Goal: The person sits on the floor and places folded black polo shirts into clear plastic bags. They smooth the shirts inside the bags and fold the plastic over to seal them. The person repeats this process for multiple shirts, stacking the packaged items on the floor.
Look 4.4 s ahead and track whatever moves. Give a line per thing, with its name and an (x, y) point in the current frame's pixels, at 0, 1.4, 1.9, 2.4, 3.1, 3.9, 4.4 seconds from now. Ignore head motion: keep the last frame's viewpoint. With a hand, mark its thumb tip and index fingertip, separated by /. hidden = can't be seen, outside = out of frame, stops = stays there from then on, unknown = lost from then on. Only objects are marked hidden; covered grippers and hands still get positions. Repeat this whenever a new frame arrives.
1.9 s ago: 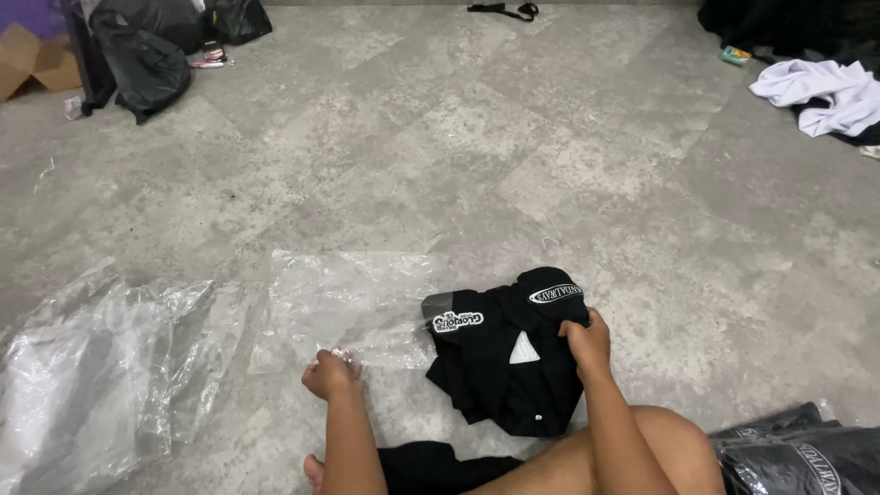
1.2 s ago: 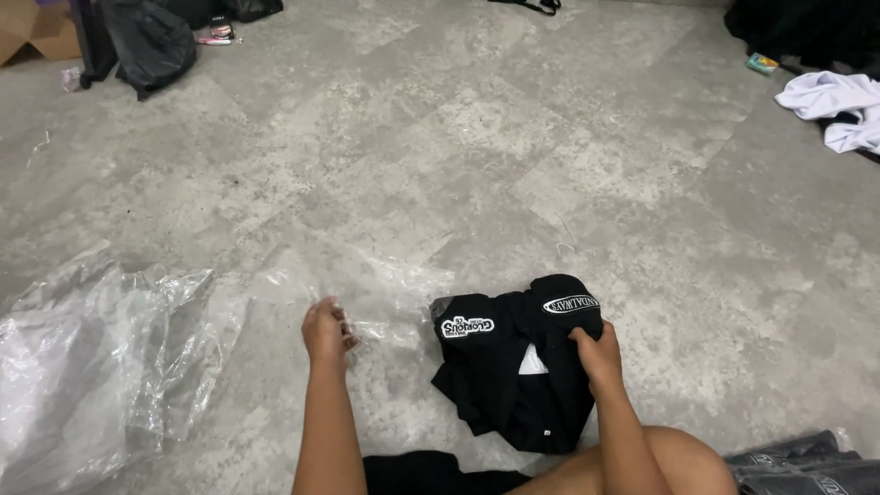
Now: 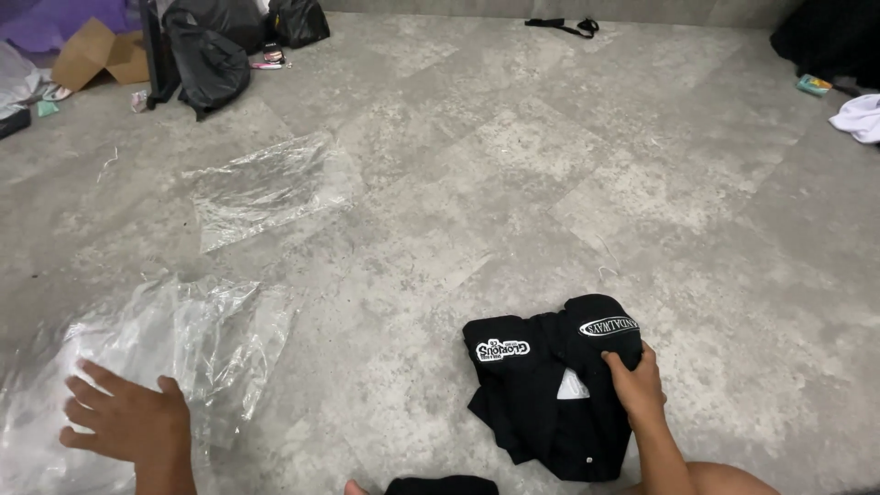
folded black polo shirt: (553, 382) (585, 408) (586, 405) (585, 406) (599, 404) (593, 403) (590, 402)
clear plastic bag: hidden (398, 286) (432, 318) (411, 318) (408, 337) (407, 327) (407, 327)
left hand: (161, 380)/(77, 366) (429, 390)/(447, 372) (446, 424)/(470, 380) (470, 395)/(447, 376) (454, 388)/(436, 353) (566, 445)/(524, 439) (536, 421)/(529, 414)
right hand: (608, 352)/(633, 343) (618, 372)/(609, 335) (584, 377)/(596, 333) (570, 389)/(574, 346) (579, 411)/(557, 363) (579, 324)/(582, 289) (587, 353)/(569, 323)

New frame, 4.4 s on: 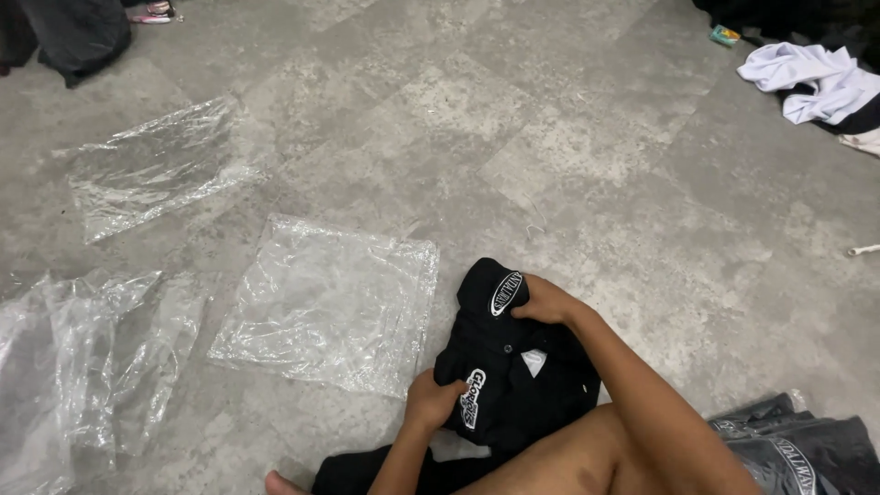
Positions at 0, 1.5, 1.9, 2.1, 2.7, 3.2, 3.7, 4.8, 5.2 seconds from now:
folded black polo shirt: (517, 360) (514, 348) (514, 365) (526, 367) (487, 346) (470, 341) (464, 331) (482, 331) (485, 348)
clear plastic bag: (330, 304) (356, 284) (387, 265) (379, 271) (433, 246) (407, 239) (444, 267) (442, 264) (438, 277)
left hand: (465, 385)/(460, 379) (405, 341)/(410, 338) (437, 332)/(441, 326) (446, 335)/(449, 327) (485, 357)/(489, 349) (425, 321)/(415, 324) (406, 326)/(404, 334) (432, 334)/(420, 334) (440, 329)/(435, 339)
right hand: (513, 314)/(497, 286) (525, 358)/(514, 330) (498, 355)/(482, 325) (493, 364)/(467, 333) (482, 333)/(481, 300) (460, 332)/(476, 315) (482, 348)/(512, 295) (441, 363)/(454, 307) (442, 385)/(433, 327)

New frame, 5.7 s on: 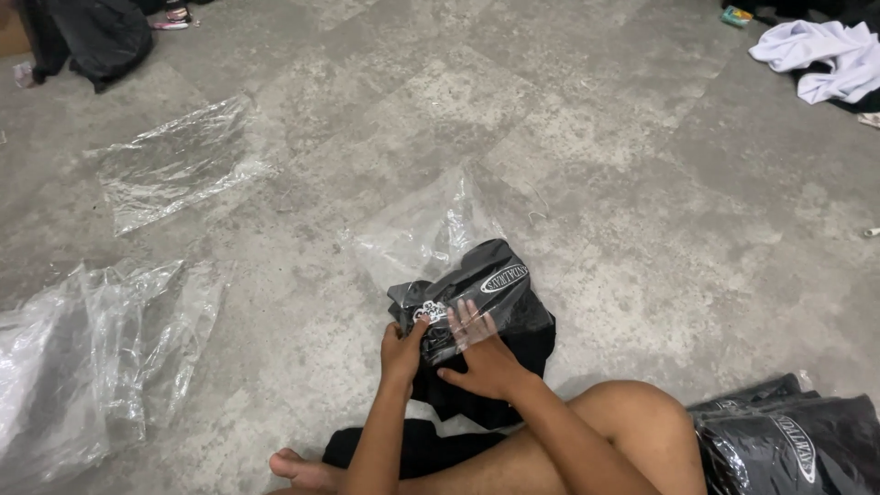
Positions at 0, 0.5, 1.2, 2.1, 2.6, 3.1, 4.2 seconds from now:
folded black polo shirt: (476, 327) (457, 329) (442, 331) (406, 330) (422, 317) (448, 300) (477, 283)
clear plastic bag: (447, 264) (429, 270) (413, 276) (385, 280) (406, 282) (437, 268) (465, 260)
left hand: (432, 311)/(408, 321) (419, 320)/(409, 325) (390, 314)/(381, 346) (465, 320)/(456, 296) (493, 339)/(495, 323) (393, 312)/(386, 324) (427, 335)/(419, 311)
right hand: (437, 375)/(447, 309) (482, 336)/(479, 334) (498, 315)/(525, 296) (447, 352)/(442, 320) (463, 343)/(462, 329) (476, 319)/(468, 332) (496, 316)/(491, 318)

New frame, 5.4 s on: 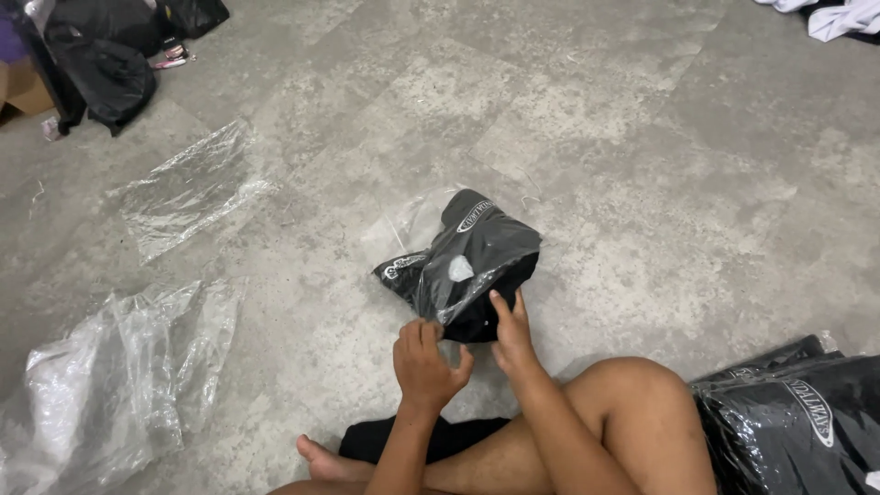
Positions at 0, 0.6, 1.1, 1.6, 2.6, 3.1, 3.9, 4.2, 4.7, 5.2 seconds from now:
folded black polo shirt: (465, 267) (423, 276) (450, 288) (467, 273) (463, 273) (454, 272) (454, 293) (444, 311) (433, 308) (454, 298)
clear plastic bag: (454, 256) (414, 262) (444, 277) (464, 271) (463, 271) (454, 274) (456, 295) (445, 312) (440, 313) (457, 303)
left hand: (462, 346)/(440, 331) (444, 318)/(445, 312) (403, 308)/(369, 316) (425, 314)/(449, 327) (450, 327)/(447, 316) (376, 306)/(396, 302) (420, 318)/(432, 329) (355, 308)/(365, 320) (368, 317)/(386, 319) (389, 310)/(423, 317)
right hand: (493, 290)/(502, 271) (443, 333)/(457, 296) (469, 314)/(462, 315) (484, 304)/(472, 302) (477, 312)/(469, 306) (482, 316)/(472, 319) (478, 292)/(469, 302) (489, 340)/(478, 335) (467, 322)/(469, 332) (503, 307)/(493, 308)

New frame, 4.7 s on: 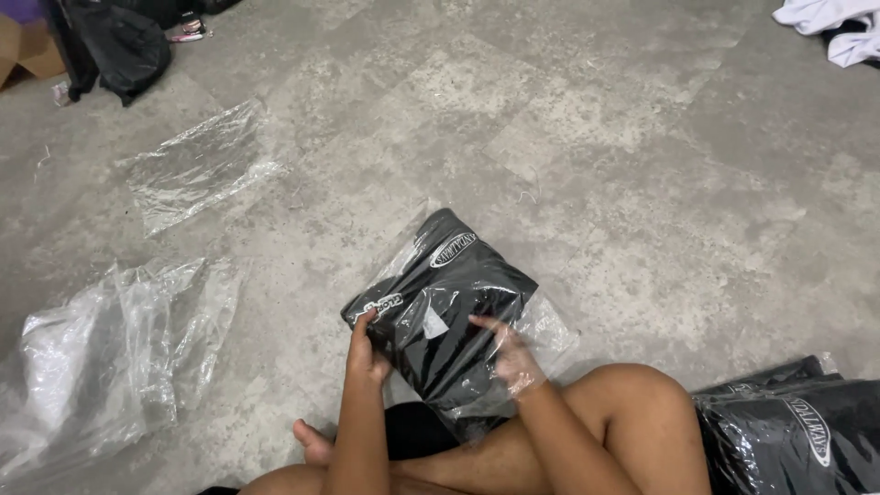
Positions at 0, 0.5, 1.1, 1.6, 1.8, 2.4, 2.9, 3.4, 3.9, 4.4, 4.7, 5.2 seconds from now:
folded black polo shirt: (440, 302) (462, 294) (449, 285) (490, 265) (481, 207) (462, 256) (454, 283) (456, 285) stops
clear plastic bag: (447, 308) (465, 299) (454, 288) (499, 272) (485, 219) (464, 266) (457, 293) stops
left hand: (376, 306)/(392, 309) (399, 300)/(431, 310) (539, 355)/(524, 324) (529, 384)/(517, 349) (380, 335)/(385, 310) (467, 333)/(443, 297) (444, 323)/(421, 294) (467, 333)/(444, 304) (476, 374)/(489, 347) (496, 411)/(481, 370) (463, 370)/(465, 371) (417, 376)/(420, 374)
right hand: (474, 318)/(474, 328) (509, 307)/(499, 307) (490, 299)/(471, 313) (498, 296)/(509, 282) (481, 283)/(486, 231) (482, 311)/(477, 292) (482, 305)/(498, 267) (478, 310)/(491, 275) (519, 380)/(515, 367) (509, 377)/(508, 376) (511, 353)/(505, 347) (536, 348)/(538, 344)

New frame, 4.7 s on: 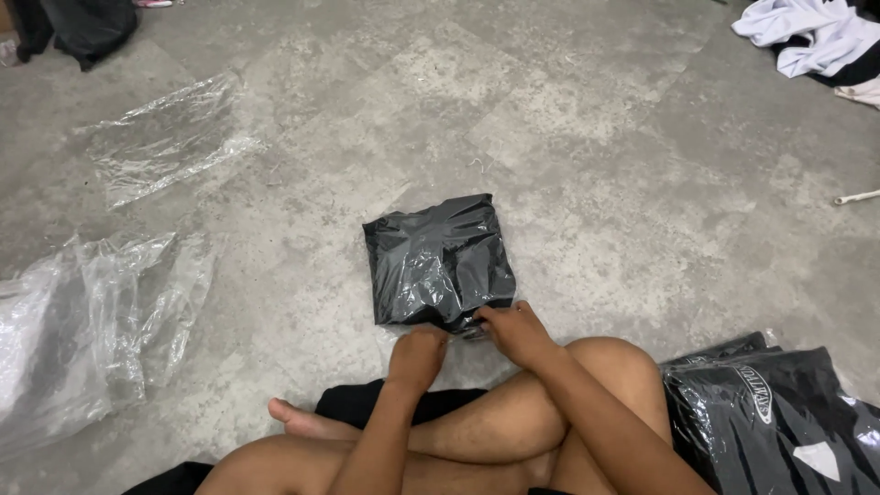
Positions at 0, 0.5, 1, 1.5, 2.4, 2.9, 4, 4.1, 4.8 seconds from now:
folded black polo shirt: (440, 263) (439, 265) (438, 265) (437, 261) (432, 255) (435, 253) (432, 247) (434, 246) (423, 235)
clear plastic bag: (440, 269) (439, 271) (438, 269) (437, 265) (433, 261) (435, 258) (432, 251) (433, 250) (424, 239)
left hand: (439, 347)/(441, 349) (394, 350)/(397, 349) (379, 329)/(387, 329) (381, 327)/(379, 328) (446, 310)/(457, 307) (435, 305)/(453, 306) (428, 329)/(410, 313) (428, 332)/(415, 309) (418, 322)/(411, 298)
right hand: (486, 329)/(480, 324) (510, 323)/(512, 320) (513, 308)/(516, 307) (504, 299)/(518, 292) (504, 278)/(517, 259) (457, 268)/(440, 306) (473, 293)/(484, 286) (471, 306)/(480, 288) (490, 291)/(476, 281)

